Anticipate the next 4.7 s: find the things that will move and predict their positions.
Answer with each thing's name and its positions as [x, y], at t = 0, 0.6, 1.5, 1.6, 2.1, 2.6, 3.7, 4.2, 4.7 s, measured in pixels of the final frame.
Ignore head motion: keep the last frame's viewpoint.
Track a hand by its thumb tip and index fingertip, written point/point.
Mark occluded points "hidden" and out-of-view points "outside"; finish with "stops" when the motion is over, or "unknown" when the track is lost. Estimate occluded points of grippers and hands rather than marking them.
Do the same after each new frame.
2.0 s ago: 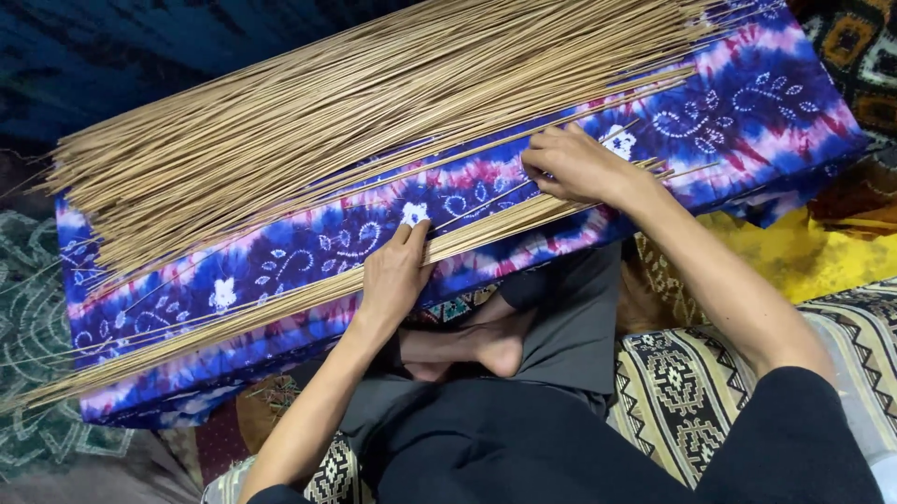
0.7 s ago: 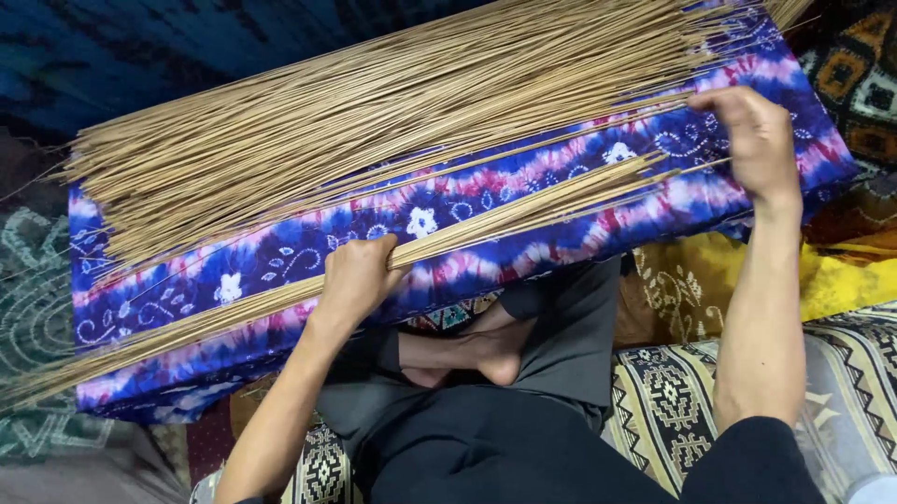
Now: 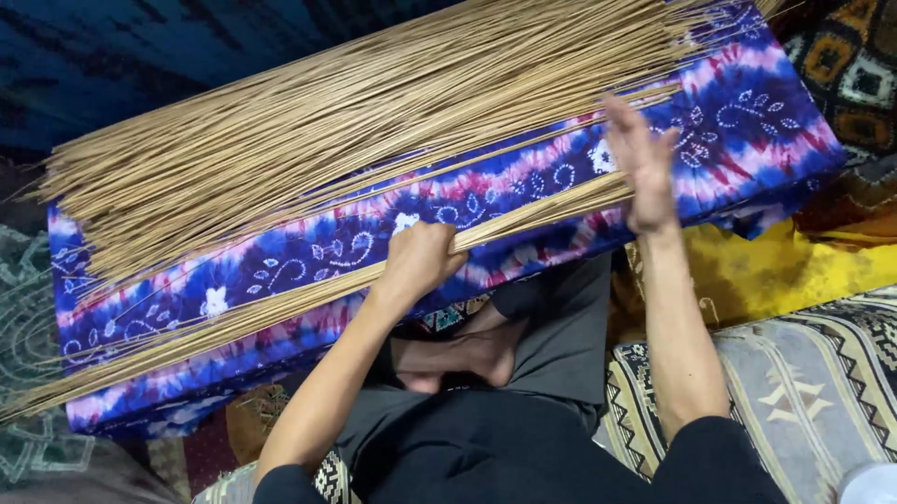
small bundle of thin tan sticks: [329, 290] [300, 303] [274, 317] [274, 320] [286, 313] [286, 311] [332, 282] [331, 291] [343, 285]
left hand: [462, 258]/[450, 250] [452, 265]/[428, 265] [491, 249]/[478, 241] [487, 249]/[474, 242] [475, 251]/[465, 244] [488, 250]/[474, 242] [402, 266]/[385, 247] [433, 265]/[433, 261] [430, 242]/[433, 246]
right hand: [674, 136]/[595, 107] [745, 127]/[661, 109] [519, 223]/[517, 217] [528, 216]/[526, 210] [567, 188]/[539, 160] [628, 156]/[565, 115] [651, 164]/[633, 162] [593, 166]/[610, 113] [591, 192]/[611, 126]

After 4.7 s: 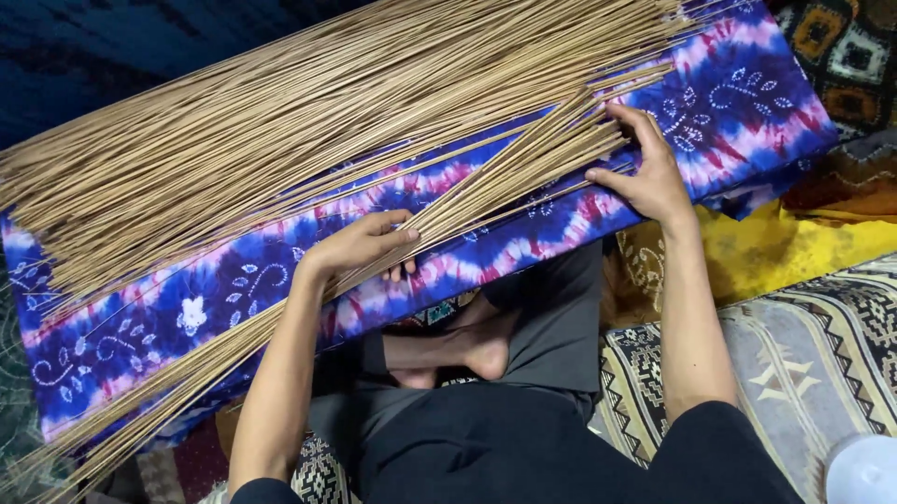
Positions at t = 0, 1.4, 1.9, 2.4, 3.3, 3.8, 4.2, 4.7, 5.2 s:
small bundle of thin tan sticks: [329, 288] [326, 290] [324, 294] [315, 296] [314, 300] [314, 299] [315, 296] [322, 281] [313, 290]
left hand: [421, 239]/[423, 242] [422, 251]/[421, 249] [420, 248]/[421, 249] [419, 251]/[420, 250] [418, 253]/[418, 252] [415, 252]/[421, 221] [419, 251]/[425, 229] [409, 263]/[408, 219] [397, 250]/[402, 254]
right hand: [586, 180]/[607, 109] [561, 167]/[565, 163] [525, 187]/[537, 182] [515, 185]/[532, 180] [485, 188]/[485, 180] [580, 120]/[582, 116] [629, 83]/[610, 64] [663, 95]/[597, 82] [584, 151]/[601, 98]

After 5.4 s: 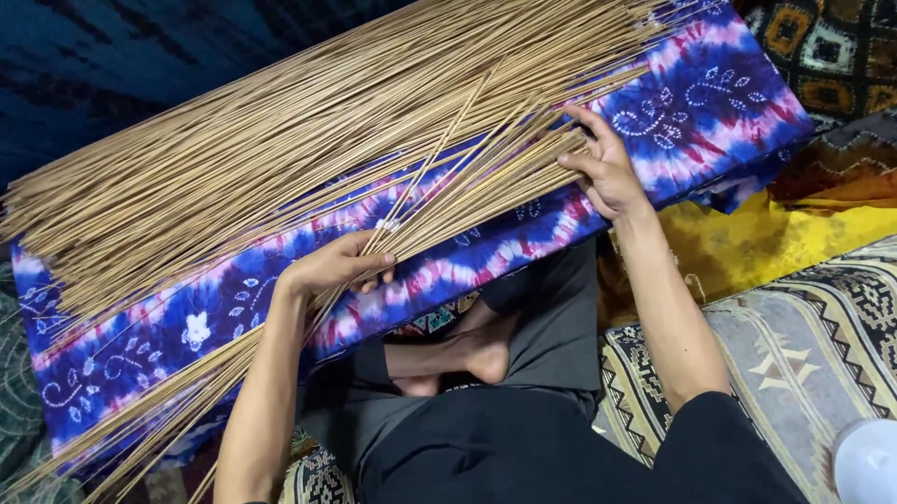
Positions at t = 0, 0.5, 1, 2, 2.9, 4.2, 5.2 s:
small bundle of thin tan sticks: [315, 300] [315, 300] [321, 293] [297, 326] [275, 353] [352, 282] [305, 303]
left hand: [394, 261]/[395, 261] [393, 257]/[394, 261] [403, 275]/[418, 260] [415, 282]/[392, 288] [413, 291]/[386, 301] [407, 279]/[392, 277] [431, 246]/[420, 245]
right hand: [560, 153]/[572, 100] [561, 138]/[567, 100] [612, 87]/[574, 71] [621, 104]/[545, 86] [613, 110]/[545, 86] [544, 144]/[571, 159] [589, 176]/[584, 119]

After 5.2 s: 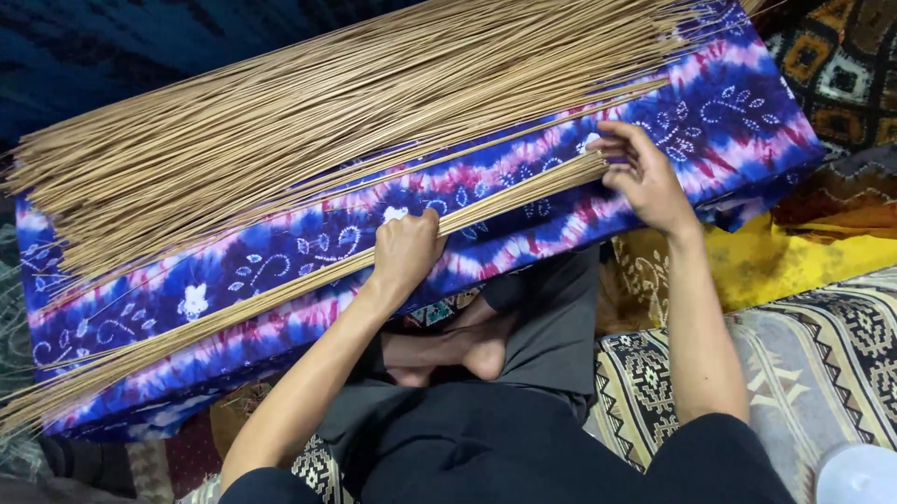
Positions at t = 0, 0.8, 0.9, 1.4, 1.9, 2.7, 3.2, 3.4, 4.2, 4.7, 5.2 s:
small bundle of thin tan sticks: [308, 281] [315, 286] [315, 286] [305, 281] [293, 286] [285, 301] [284, 304] [272, 305] stops
left hand: [437, 237]/[426, 235] [435, 240]/[426, 242] [428, 238]/[426, 243] [417, 242]/[411, 248] [425, 248]/[408, 259] [432, 257]/[418, 253] [435, 257]/[419, 253] [431, 257]/[415, 257] [430, 254]/[412, 259] stops
right hand: [600, 178]/[600, 122] [630, 160]/[638, 123] [694, 140]/[669, 103] [708, 112]/[646, 57] [658, 122]/[598, 69] [658, 118]/[575, 80] [638, 128]/[545, 94] [614, 130]/[557, 123] [595, 166]/[587, 136] [582, 177]/[560, 150] [579, 176]/[572, 143]

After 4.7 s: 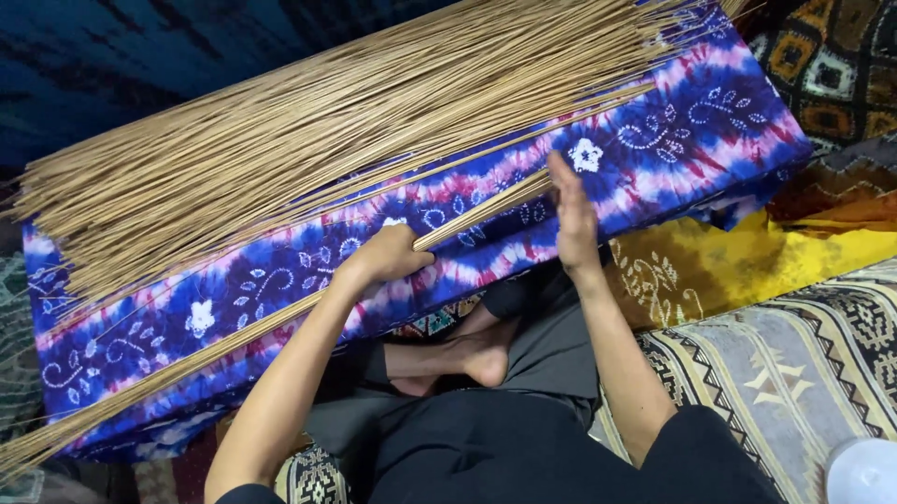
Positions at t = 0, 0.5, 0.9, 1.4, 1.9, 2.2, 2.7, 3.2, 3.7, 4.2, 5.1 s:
small bundle of thin tan sticks: [278, 318] [275, 317] [274, 320] [271, 323] [267, 324] [294, 319] [336, 276] [370, 280] [369, 284] [372, 286] [361, 278]
left hand: [428, 263]/[410, 268] [424, 262]/[407, 267] [425, 264]/[410, 268] [427, 265]/[411, 268] [427, 271]/[411, 272] [468, 270]/[449, 265] [355, 288]/[348, 279] [342, 307]/[344, 289] [342, 291]/[343, 279] [349, 295]/[340, 252] [337, 302]/[324, 283]
right hand: [574, 181]/[552, 156] [571, 181]/[563, 149] [575, 171]/[538, 148] [582, 161]/[533, 144] [563, 169]/[542, 134] [500, 240]/[496, 218] [603, 203]/[607, 194] [573, 219]/[601, 192] [567, 210]/[597, 181] [561, 211]/[557, 153] [506, 221]/[501, 189]

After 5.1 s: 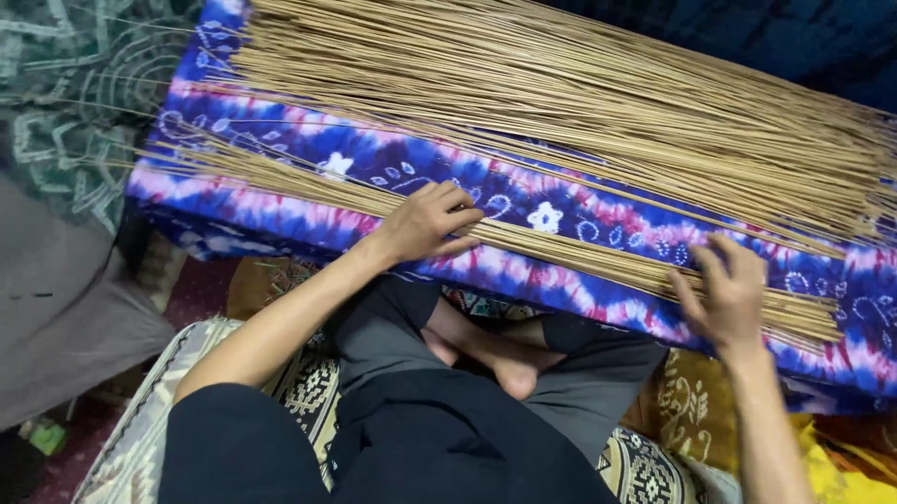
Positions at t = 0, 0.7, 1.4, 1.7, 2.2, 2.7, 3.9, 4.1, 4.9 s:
thin red string: hidden hidden hidden hidden hidden hidden [633, 255] [714, 252] [708, 206]
left hand: [480, 242]/[479, 218] [432, 224]/[433, 212] [297, 286]/[292, 293] [280, 290]/[280, 287] [280, 286]/[272, 279] [280, 280]/[275, 286] [547, 239]/[548, 242] [615, 246]/[603, 248] [630, 269]/[640, 237]
right hand: [666, 274]/[688, 245] [486, 243]/[475, 206] [480, 248]/[472, 213] [484, 247]/[475, 213] [478, 247]/[476, 211] [480, 241]/[483, 211] [730, 281]/[722, 279] [828, 264]/[824, 265] [670, 266]/[683, 247]

